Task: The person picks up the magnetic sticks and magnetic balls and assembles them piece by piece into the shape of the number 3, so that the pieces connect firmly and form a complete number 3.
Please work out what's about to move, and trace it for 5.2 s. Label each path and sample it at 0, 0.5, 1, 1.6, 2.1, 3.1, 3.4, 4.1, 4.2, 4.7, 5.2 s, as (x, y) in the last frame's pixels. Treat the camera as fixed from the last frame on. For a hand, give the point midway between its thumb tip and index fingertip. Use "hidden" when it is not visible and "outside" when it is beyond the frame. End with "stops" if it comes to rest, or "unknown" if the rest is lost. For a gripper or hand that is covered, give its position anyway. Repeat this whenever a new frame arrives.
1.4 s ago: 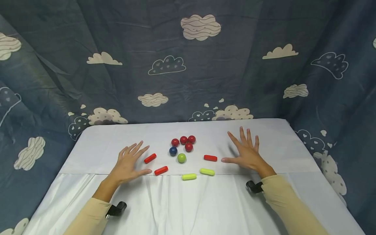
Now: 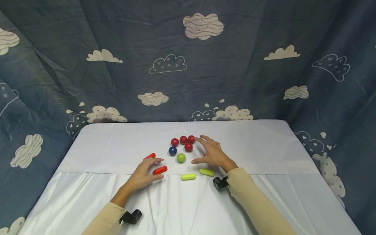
red magnetic stick: (160, 170) (160, 170) (160, 170) (160, 170) (160, 170) (166, 182) (172, 193) (179, 202) stops
red magnetic ball: (191, 140) (191, 140) (191, 140) (192, 140) (192, 139) (193, 139) (193, 139) (193, 139) (193, 139) (194, 139) (201, 139)
left hand: (169, 167) (169, 170) (168, 169) (168, 169) (168, 170) (174, 182) (180, 193) (188, 203) stops
right hand: (199, 150) (199, 141) (197, 138) (195, 139) (195, 139) (196, 139) (197, 140) (196, 139) (196, 139) (197, 138) (204, 138)

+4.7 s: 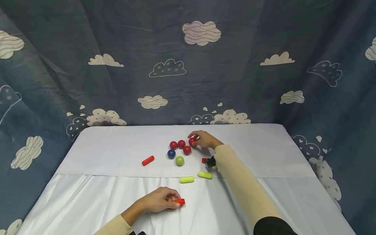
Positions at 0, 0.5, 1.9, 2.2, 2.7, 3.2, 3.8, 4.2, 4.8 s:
red magnetic ball: (193, 142) (200, 141) (196, 196) (194, 198) stops
left hand: (186, 203) (187, 203) (188, 203) (188, 203) (189, 204) (189, 204) (185, 191) (178, 159) (177, 155)
right hand: (196, 141) (203, 141) (200, 195) (198, 198) stops

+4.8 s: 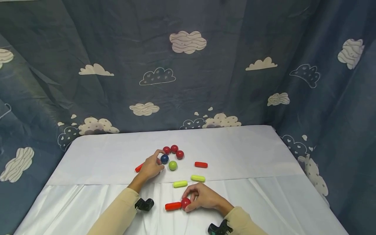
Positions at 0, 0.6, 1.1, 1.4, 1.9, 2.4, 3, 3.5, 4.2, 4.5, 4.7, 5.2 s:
blue magnetic ball: (164, 159) (163, 162) (161, 163) (160, 165) (155, 178) (156, 195) (157, 204) (159, 204) (159, 202) stops
left hand: (170, 160) (172, 161) (170, 162) (168, 165) (165, 178) (165, 194) (167, 204) (168, 204) (174, 202) (177, 202) stops

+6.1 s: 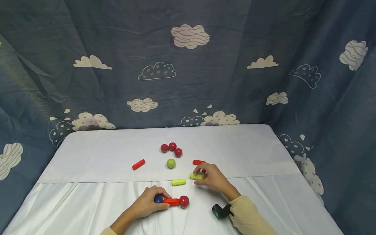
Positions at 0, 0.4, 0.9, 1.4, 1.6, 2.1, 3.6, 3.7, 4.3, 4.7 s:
yellow-green magnetic stick: (196, 176) (196, 177) (195, 177) (191, 185) (189, 186) (183, 186) stops
right hand: (199, 177) (197, 177) (196, 177) (193, 181) (191, 181) (185, 181) (187, 180) (187, 179) (188, 157) (184, 150)

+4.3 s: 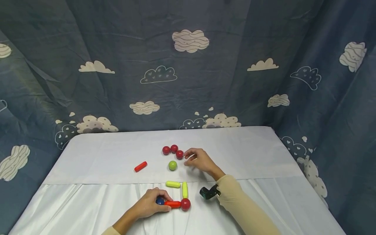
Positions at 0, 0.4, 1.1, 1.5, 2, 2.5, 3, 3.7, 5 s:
red magnetic ball: (180, 155) (180, 155) (179, 155) (180, 154) (184, 156) (183, 168) (185, 174) (185, 177) (185, 178)
right hand: (189, 159) (185, 152) (183, 155) (184, 155) (187, 156) (188, 166) (189, 173) (188, 175) (201, 163)

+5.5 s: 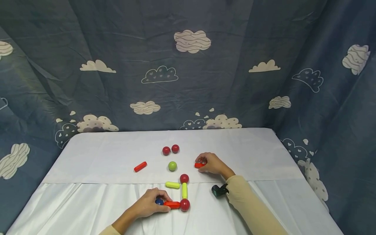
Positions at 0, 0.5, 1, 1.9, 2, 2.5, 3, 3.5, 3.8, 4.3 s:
red magnetic stick: (200, 165) (200, 165) (192, 166) (184, 166) stops
right hand: (202, 165) (201, 164) (193, 162) (187, 162) (187, 162) (187, 163) (187, 164) (188, 156) (186, 150) (181, 149)

